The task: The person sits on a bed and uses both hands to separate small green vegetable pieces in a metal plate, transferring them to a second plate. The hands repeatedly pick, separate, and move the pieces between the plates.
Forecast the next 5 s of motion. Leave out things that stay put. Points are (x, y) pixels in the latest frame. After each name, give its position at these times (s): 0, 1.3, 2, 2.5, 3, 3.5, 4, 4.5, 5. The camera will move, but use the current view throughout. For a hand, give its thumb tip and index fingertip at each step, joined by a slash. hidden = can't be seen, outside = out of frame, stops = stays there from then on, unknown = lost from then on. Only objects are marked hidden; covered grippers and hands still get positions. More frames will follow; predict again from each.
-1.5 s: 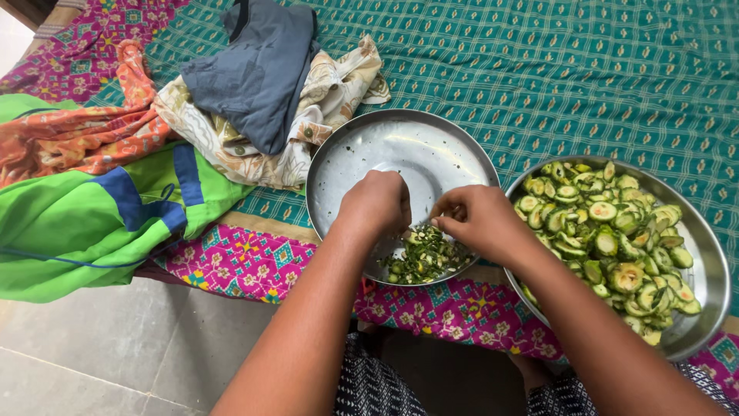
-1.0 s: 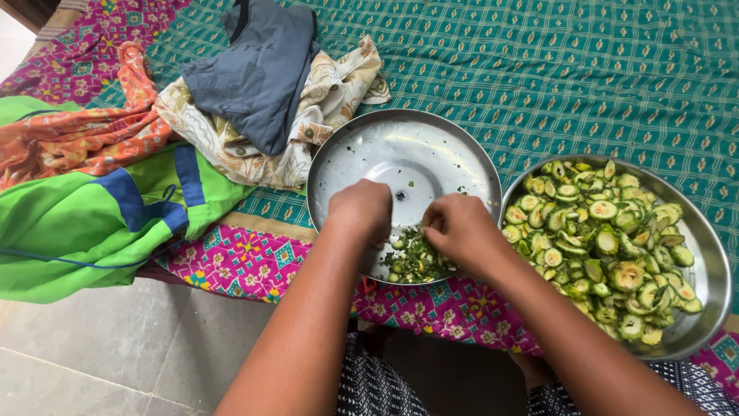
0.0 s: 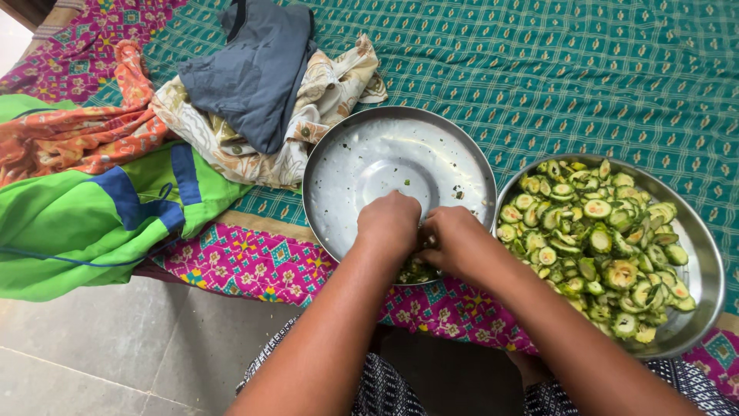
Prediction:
pile of small green vegetable bits: (416, 270) (417, 249) (412, 248) (409, 252) (415, 249) (418, 246) (412, 248) (408, 251) (419, 249)
left hand: (405, 233)/(406, 223) (388, 241)/(397, 233) (383, 240)/(381, 217) (412, 237)/(418, 230) (407, 236)/(407, 225) (393, 226)/(398, 209) (411, 209)/(409, 207) (414, 204)/(409, 203) (410, 226)/(412, 213)
right hand: (423, 259)/(421, 245) (448, 222)/(437, 216) (443, 233)/(443, 228) (450, 223)/(444, 231) (444, 225)/(443, 218) (446, 227)/(444, 220) (441, 227)/(443, 224) (444, 225)/(427, 222) (449, 216)/(449, 209)

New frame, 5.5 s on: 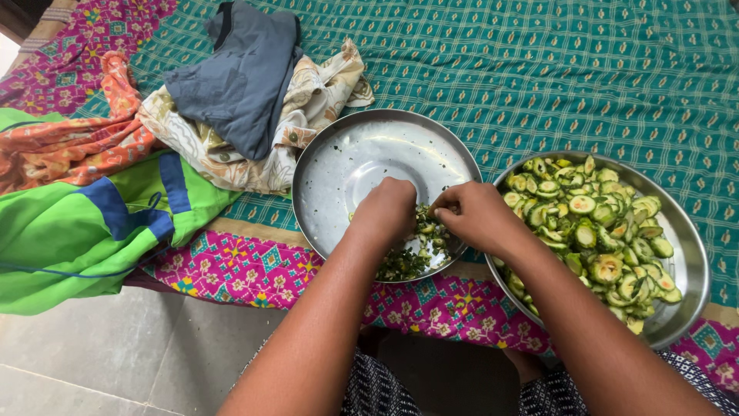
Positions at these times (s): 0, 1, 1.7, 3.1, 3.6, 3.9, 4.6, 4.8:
pile of small green vegetable bits: (413, 248) (404, 246) (408, 249) (396, 250) (403, 246) (400, 248) (413, 245) (415, 246)
left hand: (405, 215)/(406, 206) (400, 208)/(399, 206) (408, 222)/(409, 216) (413, 193)/(408, 188) (405, 190)/(411, 185) (407, 180)/(416, 182) (412, 199)/(412, 194) (413, 205)/(415, 200)
right hand: (437, 213)/(438, 207) (431, 209)/(433, 208) (440, 223)/(437, 217) (420, 244)/(419, 240) (442, 212)/(434, 213) (428, 218)/(425, 211) (437, 206)/(441, 211) (443, 210)/(442, 204)

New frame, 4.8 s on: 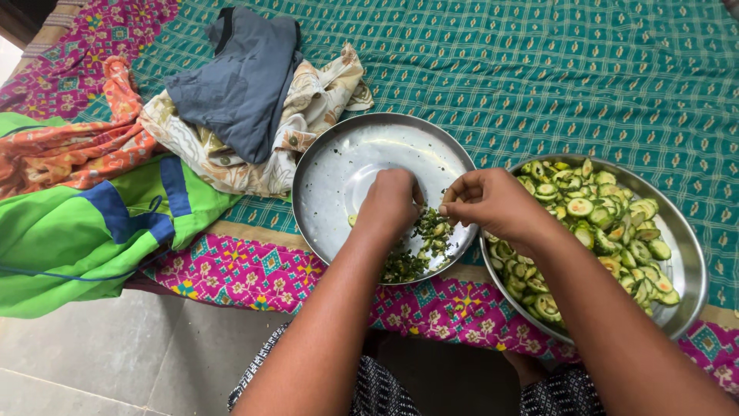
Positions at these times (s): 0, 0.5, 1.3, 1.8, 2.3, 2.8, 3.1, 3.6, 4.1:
pile of small green vegetable bits: (416, 246) (420, 246) (397, 248) (392, 249) (388, 252) (367, 257) (377, 261) (424, 272) (424, 272)
handful of pale vegetable seeds: hidden (459, 211) hidden hidden hidden hidden (394, 242) (441, 241) (542, 223)
left hand: (414, 205)/(416, 201) (408, 201)/(406, 196) (404, 173)/(399, 179) (395, 213)/(389, 205) (361, 218)/(365, 202) (372, 206)/(373, 200) (378, 196)/(390, 189) (409, 194)/(419, 186) (507, 213)/(506, 207)
right hand: (443, 210)/(442, 204) (458, 197)/(445, 203) (430, 226)/(412, 225) (431, 222)/(416, 219) (425, 226)/(412, 222) (392, 264)/(384, 258) (394, 246)/(395, 241) (441, 240)/(433, 234) (549, 222)/(528, 212)

